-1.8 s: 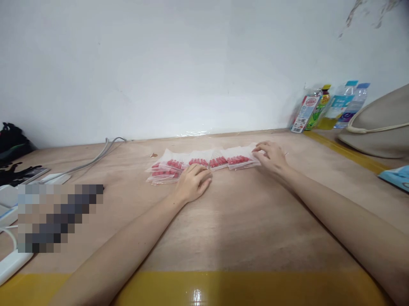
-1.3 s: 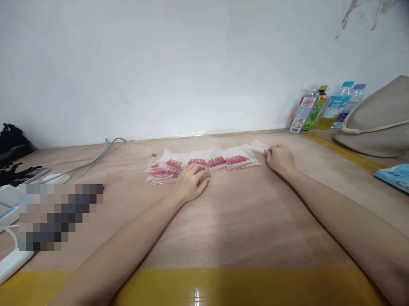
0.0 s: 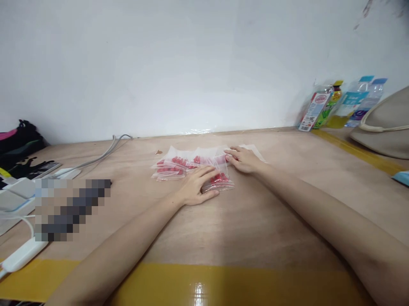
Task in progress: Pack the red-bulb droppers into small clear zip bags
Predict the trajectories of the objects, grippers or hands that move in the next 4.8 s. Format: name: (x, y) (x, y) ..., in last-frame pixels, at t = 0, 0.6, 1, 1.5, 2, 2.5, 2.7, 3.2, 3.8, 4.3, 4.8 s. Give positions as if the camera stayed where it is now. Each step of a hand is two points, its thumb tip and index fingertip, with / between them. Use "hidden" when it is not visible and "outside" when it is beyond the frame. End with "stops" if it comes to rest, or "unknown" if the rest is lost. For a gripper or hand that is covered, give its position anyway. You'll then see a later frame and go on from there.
small stack of bagged red-bulb droppers: (219, 178) (223, 186) (223, 185) (222, 187) (219, 187) (222, 187) (223, 184) (223, 185) (226, 181) (228, 178) (228, 178)
left hand: (216, 192)/(220, 172) (222, 199)/(227, 185) (217, 196)/(224, 185) (219, 198)/(225, 187) (216, 199)/(223, 187) (218, 197)/(227, 187) (216, 193)/(225, 184) (224, 202)/(227, 183) (218, 203)/(221, 192) (213, 190)/(219, 189) (215, 189)/(217, 187)
right hand: (228, 157)/(225, 153) (236, 188)/(229, 173) (234, 195)/(225, 187) (231, 196)/(222, 189) (228, 195)/(225, 194) (226, 196)/(224, 190) (228, 194)/(223, 187) (229, 199)/(225, 187) (245, 191)/(239, 191) (245, 185)/(243, 187) (243, 185)/(244, 186)

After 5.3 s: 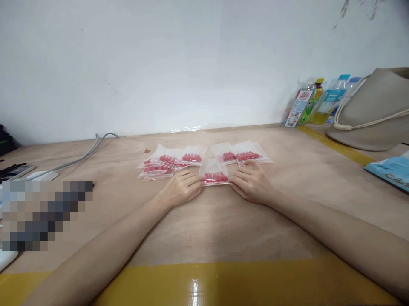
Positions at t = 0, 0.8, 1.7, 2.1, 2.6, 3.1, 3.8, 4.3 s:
small stack of bagged red-bulb droppers: (215, 175) (216, 171) (219, 173) (219, 173) (218, 174) (228, 170) (256, 152) (261, 152)
clear zip bag of red-bulb droppers: (192, 156) (192, 156) (192, 156) (192, 156) (192, 156) (191, 155) (205, 156) (214, 153)
left hand: (203, 185)/(206, 186) (220, 185)/(219, 187) (218, 184)/(219, 183) (218, 185)/(220, 186) (208, 184)/(207, 186) (201, 175)/(203, 162) (207, 166)/(204, 156) (229, 163)/(224, 145)
right hand: (232, 181)/(233, 184) (223, 183)/(225, 184) (224, 182)/(223, 183) (224, 182)/(225, 184) (233, 180)/(234, 181) (246, 172)/(242, 173) (243, 166)/(239, 155) (251, 163)/(259, 148)

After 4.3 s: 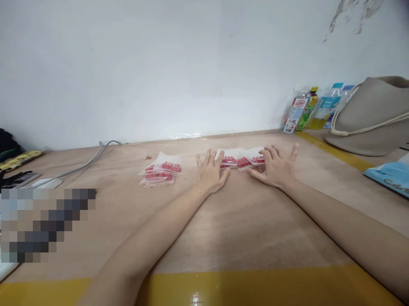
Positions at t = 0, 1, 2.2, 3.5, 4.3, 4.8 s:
small stack of bagged red-bulb droppers: (260, 158) (269, 158) stops
clear zip bag of red-bulb droppers: (213, 160) (208, 168) (203, 170) (202, 170) (201, 172) (214, 155)
clear zip bag of red-bulb droppers: (170, 164) (170, 164) (170, 164) (170, 164) (170, 164) (160, 165)
left hand: (228, 169)/(224, 152) (211, 184)/(211, 166) (203, 181)/(205, 181) (197, 178)/(196, 179) (195, 183)/(194, 183) (166, 166)/(165, 163)
right hand: (250, 169)/(258, 154) (225, 175)/(225, 165) (215, 173)/(213, 176) (217, 173)/(216, 175) (216, 174)/(214, 173) (231, 161)/(226, 158)

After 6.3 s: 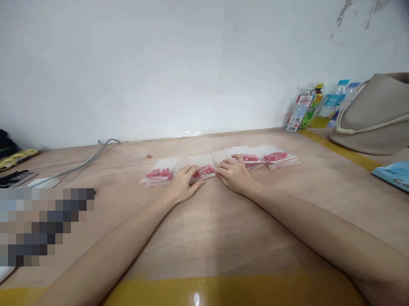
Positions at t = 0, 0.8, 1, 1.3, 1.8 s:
left hand: (203, 180)/(203, 171) (211, 174)/(212, 175) (211, 175)/(212, 176) (209, 175)/(211, 175) (208, 176)/(209, 178)

